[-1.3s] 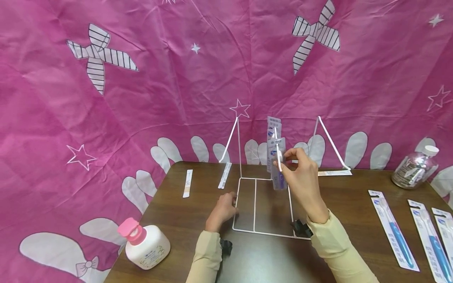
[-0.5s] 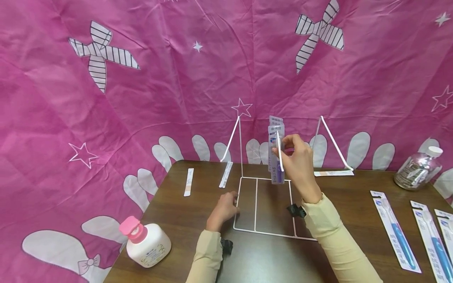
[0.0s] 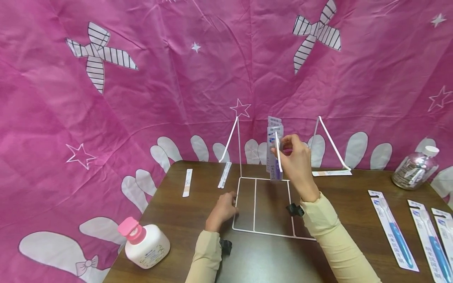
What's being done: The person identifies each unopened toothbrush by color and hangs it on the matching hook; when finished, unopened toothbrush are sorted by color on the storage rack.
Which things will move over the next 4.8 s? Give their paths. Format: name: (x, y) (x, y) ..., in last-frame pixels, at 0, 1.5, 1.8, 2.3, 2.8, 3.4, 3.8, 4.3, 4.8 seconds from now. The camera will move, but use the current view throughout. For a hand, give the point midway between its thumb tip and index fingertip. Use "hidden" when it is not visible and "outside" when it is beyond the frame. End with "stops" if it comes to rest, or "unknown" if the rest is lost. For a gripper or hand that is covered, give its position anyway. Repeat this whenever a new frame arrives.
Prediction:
packaged blue toothbrush: (391, 226) (391, 226) (391, 226) (391, 228) (390, 227) (386, 225) (389, 223) (385, 212) (375, 202)
right hand: (276, 146) (345, 187) (373, 193) (389, 204) (387, 208) (389, 208) (392, 200) (383, 188) (371, 182)

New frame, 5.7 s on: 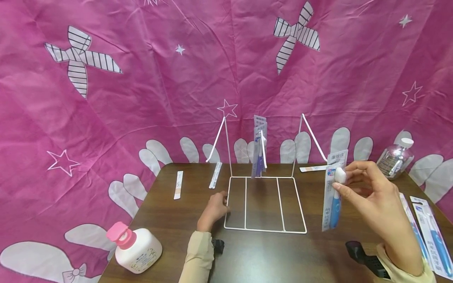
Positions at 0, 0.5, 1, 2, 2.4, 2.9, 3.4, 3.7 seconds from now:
packaged blue toothbrush: (333, 191) (324, 188) (319, 180) (312, 159) (308, 152) (305, 145) stops
right hand: (340, 179) (330, 179) (324, 174) (316, 152) (311, 143) (307, 134) stops

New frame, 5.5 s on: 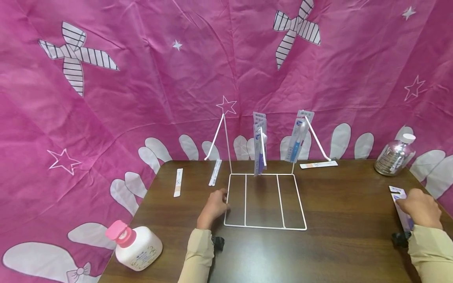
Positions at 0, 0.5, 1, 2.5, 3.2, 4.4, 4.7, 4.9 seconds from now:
packaged blue toothbrush: hidden hidden hidden (356, 186) (338, 189) (318, 168) (315, 162) (314, 157)

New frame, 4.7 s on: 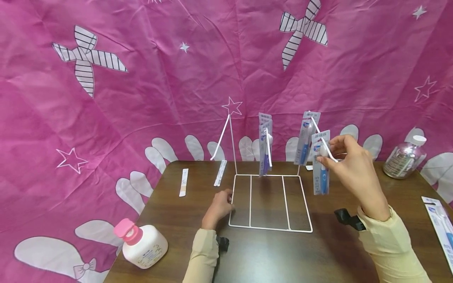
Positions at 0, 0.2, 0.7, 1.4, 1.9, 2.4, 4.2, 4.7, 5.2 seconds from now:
packaged blue toothbrush: (321, 164) (319, 159) (315, 149) (312, 146) stops
packaged blue toothbrush: (445, 233) (445, 233) (445, 233) (445, 233) (445, 233) (445, 233) hidden hidden (427, 214)
right hand: (324, 151) (321, 146) (318, 135) (315, 134) (315, 134) (326, 144) unknown

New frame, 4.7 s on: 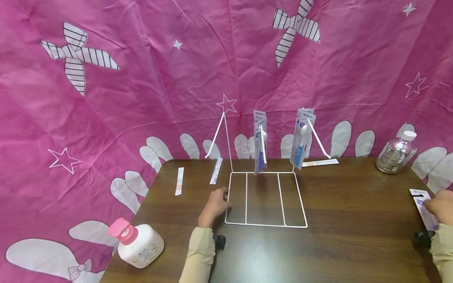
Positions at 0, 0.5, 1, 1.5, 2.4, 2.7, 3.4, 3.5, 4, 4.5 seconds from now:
packaged blue toothbrush: hidden (417, 207) (395, 190) (380, 182) (337, 187) (331, 184) (318, 158) (317, 156) (310, 149) (305, 146)

